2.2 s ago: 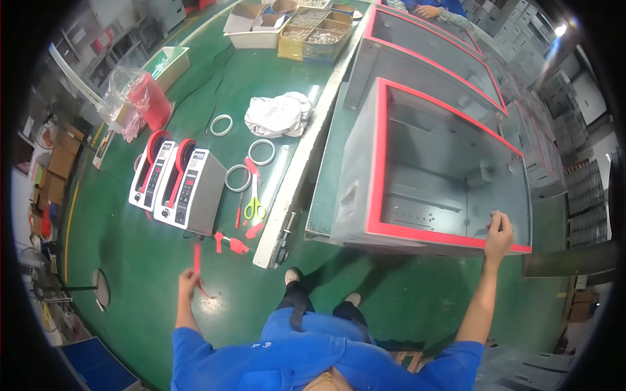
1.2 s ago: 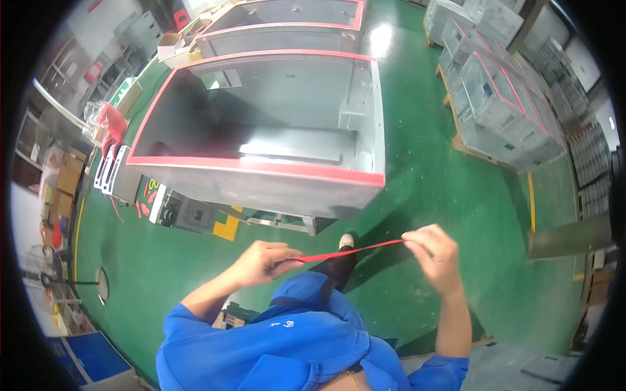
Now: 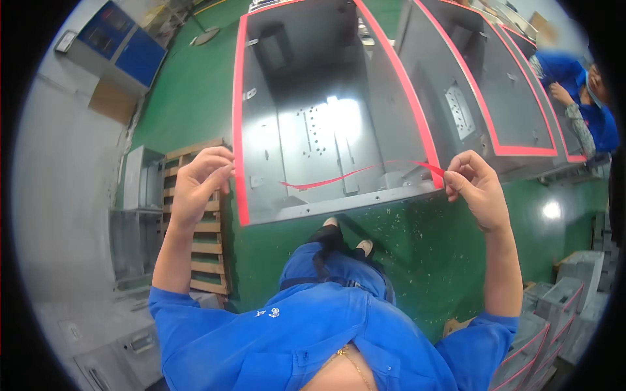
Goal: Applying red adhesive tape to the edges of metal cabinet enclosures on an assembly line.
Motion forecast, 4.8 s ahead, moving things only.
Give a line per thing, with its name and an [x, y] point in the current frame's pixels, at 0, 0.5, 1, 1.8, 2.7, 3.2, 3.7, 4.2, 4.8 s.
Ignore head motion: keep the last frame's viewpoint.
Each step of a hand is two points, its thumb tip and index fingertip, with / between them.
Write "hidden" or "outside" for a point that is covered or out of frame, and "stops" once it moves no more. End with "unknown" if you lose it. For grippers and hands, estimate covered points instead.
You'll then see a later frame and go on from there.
red adhesive tape strip: [357, 172] [383, 164] [333, 174] [345, 184] [352, 194] [355, 198] stops
left hand: [230, 169]/[235, 165] [330, 178]/[339, 164] [234, 193]/[235, 192] [234, 199]/[230, 202] [235, 207]/[231, 212] [236, 211]/[230, 214] stops
right hand: [449, 172]/[451, 172] [455, 162]/[456, 156] [443, 156]/[445, 155] [442, 164]/[445, 166] [443, 174]/[443, 174] [443, 181]/[443, 180] [443, 180]/[444, 180] [444, 181]/[445, 180] [444, 180]/[443, 173]

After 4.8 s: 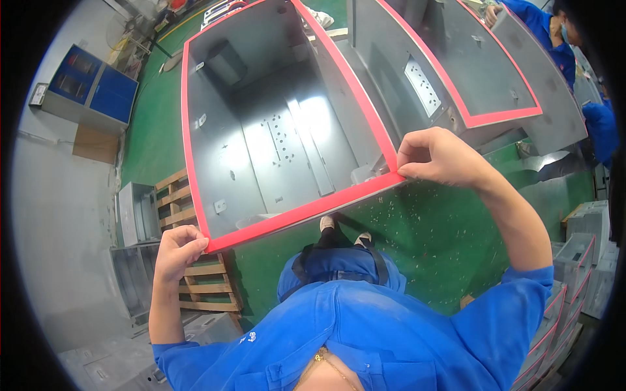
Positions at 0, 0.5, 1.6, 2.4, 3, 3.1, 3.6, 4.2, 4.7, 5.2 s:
red adhesive tape strip: [307, 210] [305, 213] [298, 213] [326, 202] [299, 220] [298, 222] [308, 217] [299, 220] [323, 223] [339, 222]
left hand: [205, 241]/[202, 244] [206, 240]/[204, 244] [217, 239]/[216, 242] [209, 237]/[204, 226] [218, 239]/[210, 221] [215, 242]/[206, 223] [207, 243]/[200, 225] [209, 245]/[198, 224] [206, 251]/[212, 239] [307, 198]/[334, 187]
right hand: [408, 169]/[406, 161] [406, 166]/[403, 159] [416, 160]/[416, 151] [418, 160]/[417, 152] [417, 168]/[417, 162] [414, 169]/[414, 161] [415, 170]/[408, 165] [408, 169]/[406, 160] [418, 165]/[413, 161] [433, 192]/[424, 179]

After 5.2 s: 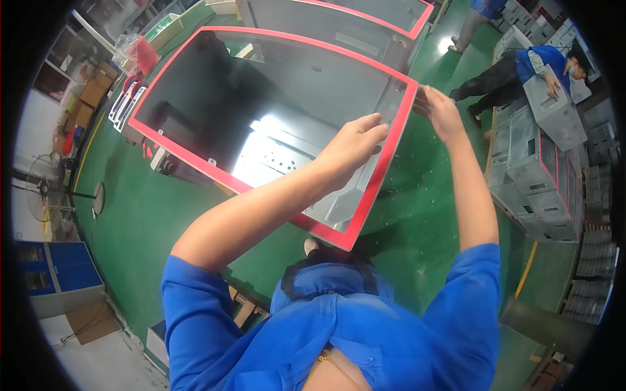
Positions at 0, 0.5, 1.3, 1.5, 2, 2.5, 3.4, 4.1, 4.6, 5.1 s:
left hand: [386, 126]/[382, 120] [372, 166]/[374, 135] [332, 243]/[318, 222] [328, 243]/[319, 224] [325, 243]/[321, 227] [324, 245]/[322, 228] [324, 245]/[323, 229] [327, 245]/[324, 229] stops
right hand: [426, 87]/[412, 88] [422, 89]/[414, 80] [413, 83]/[411, 83] [415, 81]/[413, 79] [411, 82]/[407, 81] [409, 83]/[407, 80] [410, 83]/[408, 81] [410, 83]/[408, 81] [410, 83]/[408, 81] [410, 73]/[407, 74]

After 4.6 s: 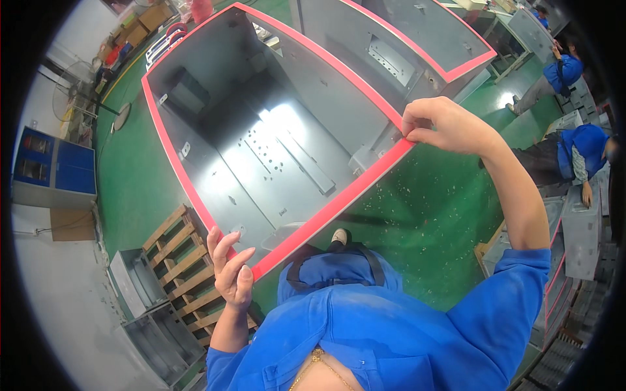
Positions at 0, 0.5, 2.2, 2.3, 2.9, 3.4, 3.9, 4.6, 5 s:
red adhesive tape strip: [335, 208] [338, 205] [341, 210] [341, 209] [342, 213] [355, 208] [364, 201] [344, 211] [344, 215]
left hand: [249, 268]/[253, 253] [248, 268]/[254, 254] [358, 197]/[379, 184] [357, 194]/[378, 181] [265, 196]/[287, 161] [253, 278]/[265, 275] [263, 281]/[269, 275] [231, 285]/[236, 278] [186, 248]/[189, 247]
right hand: [414, 137]/[414, 133] [422, 124]/[420, 123] [403, 197]/[401, 173] [394, 195]/[388, 167] [362, 222]/[348, 190] [275, 281]/[273, 264] [425, 165]/[419, 133] [283, 277]/[276, 258] [244, 283]/[259, 273]

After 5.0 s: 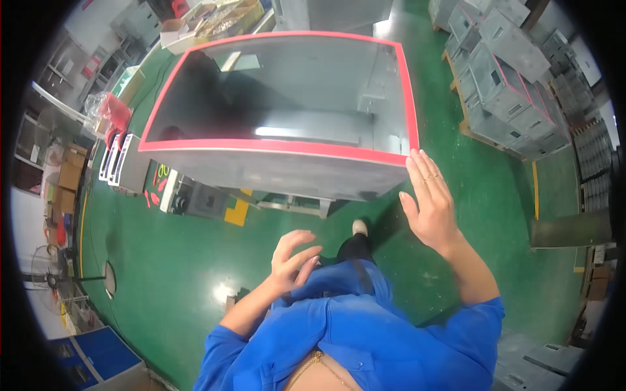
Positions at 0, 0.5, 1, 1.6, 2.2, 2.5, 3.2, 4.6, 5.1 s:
red adhesive tape strip: [410, 98] [425, 113] [408, 83] [413, 81] [387, 21] [391, 27] hidden hidden hidden
gray metal cabinet with red-taped edges: [289, 112] [283, 116] [248, 98] [246, 86] [281, 35] [298, 52] [305, 39] stops
left hand: [314, 257]/[318, 247] [221, 214]/[220, 206] [144, 165]/[139, 157] [150, 150]/[156, 138] [194, 46]/[197, 40] [201, 43]/[203, 37] [260, 85]/[255, 79] outside outside
right hand: [406, 192]/[414, 159] [384, 65]/[403, 50] [399, 89]/[413, 70] [438, 153]/[434, 137] [410, 54]/[408, 50] [381, 83]/[390, 86] [233, 341]/[233, 339] outside outside

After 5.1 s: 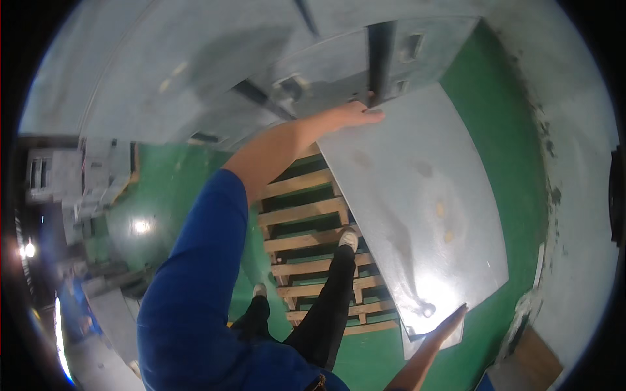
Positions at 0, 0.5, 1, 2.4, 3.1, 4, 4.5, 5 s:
plain gray metal cabinet: [421, 210] [245, 265] [127, 344] [131, 344] [130, 341] [129, 344] [124, 345] [121, 354]
left hand: [385, 117]/[368, 119] [154, 250]/[173, 254] [128, 365]/[133, 359] [146, 375]/[149, 373] [153, 378]/[157, 377] [146, 376]/[149, 374] [140, 368]/[142, 369] [125, 354]/[129, 358]
right hand: [463, 309]/[463, 302] [426, 305]/[429, 282] [101, 292]/[104, 280] [95, 302]/[101, 303] [93, 262]/[97, 258] [101, 284]/[104, 278] [95, 286]/[96, 280] [112, 336]/[112, 331]

